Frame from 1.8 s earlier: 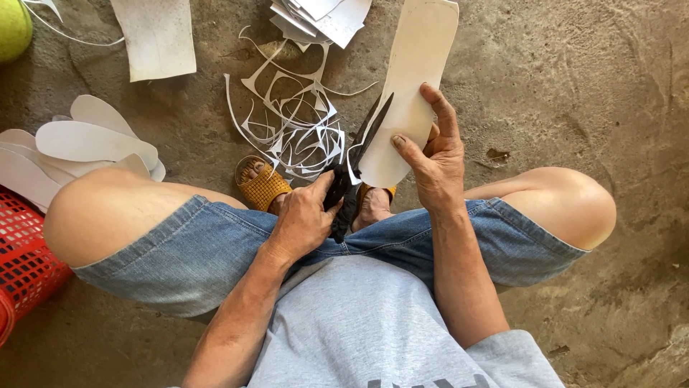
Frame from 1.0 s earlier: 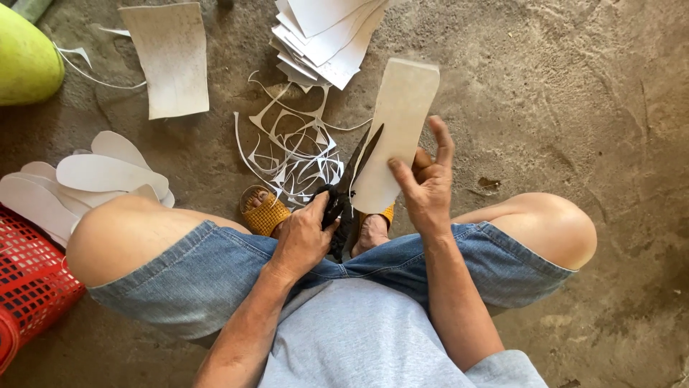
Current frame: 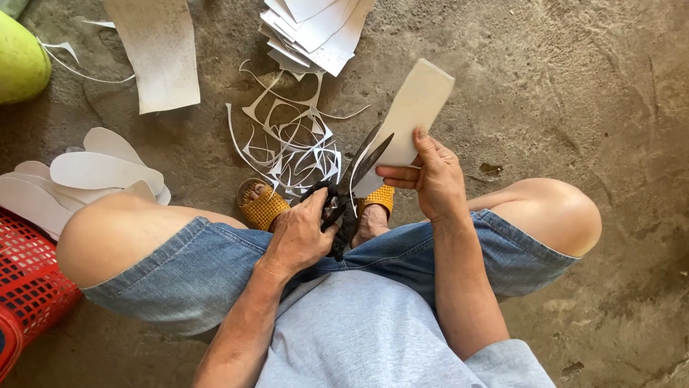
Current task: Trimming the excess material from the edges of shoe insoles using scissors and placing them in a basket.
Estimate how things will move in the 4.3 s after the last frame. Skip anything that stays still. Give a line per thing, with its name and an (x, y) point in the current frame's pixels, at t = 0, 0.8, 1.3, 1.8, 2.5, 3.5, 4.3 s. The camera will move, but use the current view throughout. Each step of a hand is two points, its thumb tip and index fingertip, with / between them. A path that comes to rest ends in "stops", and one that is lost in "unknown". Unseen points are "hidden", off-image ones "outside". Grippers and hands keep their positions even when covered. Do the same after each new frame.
large black scissors: (346, 182) (343, 180) (339, 177) (339, 174) (337, 171) (346, 177) (346, 175)
white insole: (404, 124) (397, 128) (387, 129) (381, 131) (375, 133) (378, 153) (378, 159)
left hand: (336, 227)/(330, 193) (333, 222)/(331, 194) (335, 219)/(331, 191) (335, 216)/(332, 189) (335, 212)/(330, 187) (338, 220)/(330, 190) (338, 219)/(333, 190)
right hand: (418, 128)/(399, 139) (405, 134)/(386, 143) (393, 139)/(375, 144) (383, 146)/(368, 149) (377, 150)/(365, 149) (396, 140)/(382, 147) (385, 144)/(376, 153)

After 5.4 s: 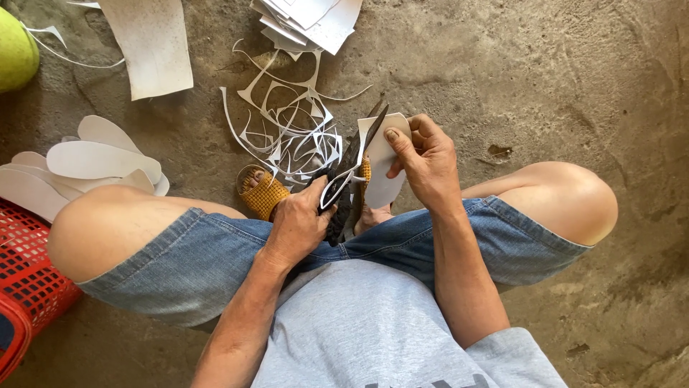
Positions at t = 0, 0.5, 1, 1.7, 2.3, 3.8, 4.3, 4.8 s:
large black scissors: (351, 162) (349, 161) (353, 166) (351, 167) (351, 170) (333, 174) (203, 150) (112, 114)
white insole: (384, 160) (385, 161) (397, 153) (396, 142) (392, 148) (400, 80) (267, 96) (235, 61)
left hand: (333, 210)/(331, 180) (335, 208)/(331, 179) (334, 213)/(332, 184) (336, 214)/(332, 184) (339, 213)/(335, 184) (321, 216)/(314, 202) (240, 191)/(227, 165) (171, 143)/(133, 131)
right hand: (389, 131)/(392, 130) (384, 135)/(384, 124) (388, 135)/(392, 113) (383, 142)/(386, 121) (380, 148)/(383, 131) (364, 147)/(332, 66) (296, 24)/(294, 20) (283, 3)/outside

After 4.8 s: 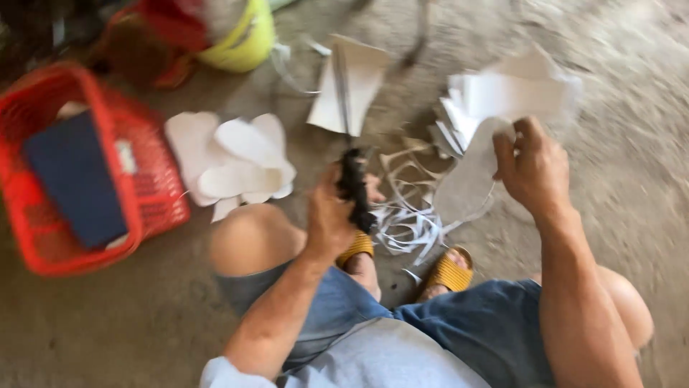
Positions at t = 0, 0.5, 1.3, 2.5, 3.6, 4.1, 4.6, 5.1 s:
large black scissors: (350, 151) (298, 182) hidden (365, 151) (370, 126) (368, 145) (386, 141) (394, 144)
white insole: (472, 172) (237, 121) stops
white sheet with traced insole outline: (515, 95) (515, 95) (519, 101) (514, 176) (488, 156) (451, 211) (445, 247) (457, 245)
left hand: (372, 188)/(355, 168) (331, 192)/(320, 166) unknown
right hand: (493, 138)/(505, 134) (345, 193)/(353, 195) (469, 103)/(464, 84) (611, 159)/(608, 138) (532, 180)/(536, 164) (467, 227)/(487, 175) (448, 239)/(454, 185) (453, 230)/(454, 185)

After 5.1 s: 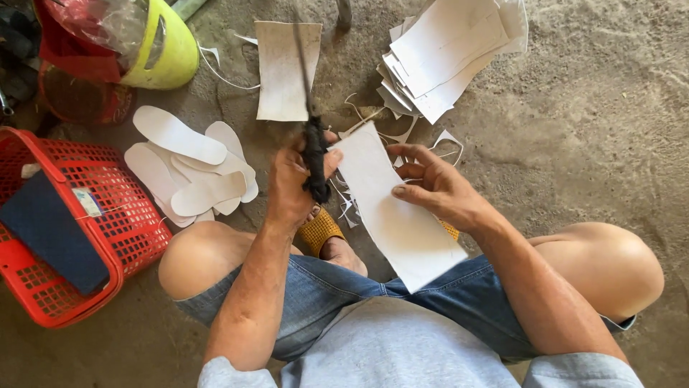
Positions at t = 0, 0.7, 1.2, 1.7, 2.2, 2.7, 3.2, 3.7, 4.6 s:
large black scissors: (312, 119) (319, 122) (287, 118) (324, 137) (352, 144) (402, 167) (400, 166) stops
white sheet with traced insole outline: (394, 207) (416, 213) (384, 157) (439, 94) (509, 108) (532, 114) (518, 114) (516, 113) (534, 99)
left hand: (343, 154)/(334, 138) (349, 155)/(342, 140) (322, 139)/(304, 128) (377, 168)/(359, 167) (393, 177)/(375, 161) (412, 209)/(401, 179) (409, 207)/(397, 173) (405, 206)/(394, 175) (403, 204)/(392, 175)
right hand: (394, 192)/(386, 144) (400, 163)/(395, 160) (441, 132)/(444, 121) (420, 149)/(433, 137) (428, 141)/(460, 96) (440, 135)/(497, 92) (422, 143)/(478, 95) (421, 144)/(475, 94) (435, 140)/(486, 87)

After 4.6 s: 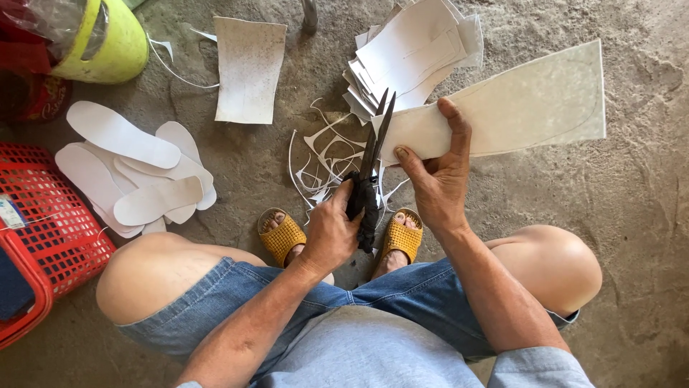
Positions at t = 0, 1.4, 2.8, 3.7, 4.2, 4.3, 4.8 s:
white sheet with traced insole outline: (495, 111) (488, 72) (475, 83) (459, 89) (439, 91) (434, 88) (466, 109)
left hand: (372, 210)/(361, 181) (375, 216)/(363, 188) (370, 221)/(364, 196) (368, 213)/(361, 191) (355, 205)/(350, 182) (355, 203)/(346, 180) (355, 215)/(356, 189)
right hand: (403, 147)/(452, 98) (424, 149)/(480, 83) (413, 159)/(471, 87) (395, 169)/(448, 103) (429, 136)/(473, 88) (456, 122)/(505, 99) (484, 113)/(456, 119)

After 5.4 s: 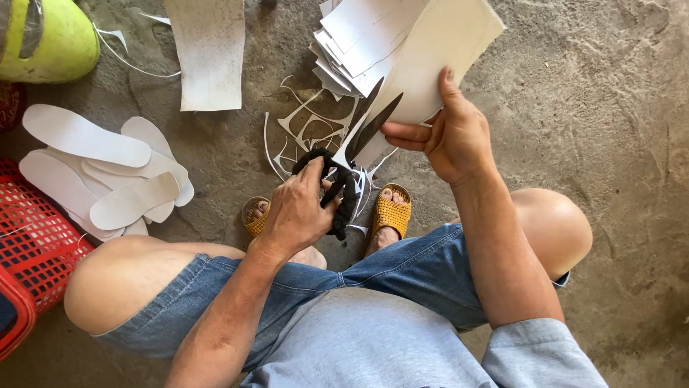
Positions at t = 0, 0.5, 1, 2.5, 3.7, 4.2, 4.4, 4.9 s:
large black scissors: (346, 153) (341, 159) (342, 159) (338, 149) stops
white sheet with traced insole outline: (425, 70) (412, 78) (418, 71) (403, 77) (393, 92) (387, 97) (386, 104) (382, 110)
left hand: (350, 192)/(326, 159) (341, 192)/(321, 158) (343, 192)/(330, 168) (338, 200)/(327, 165) (332, 191)/(321, 159) (334, 189)/(325, 161) (341, 188)/(321, 153) (332, 200)/(322, 163)
right hand: (448, 73)/(422, 79) (432, 81)/(406, 89) (437, 78)/(413, 83) (427, 83)/(386, 103) (403, 121)/(373, 128) (415, 90)/(390, 97) (416, 94)/(389, 98) (405, 97)/(385, 112)

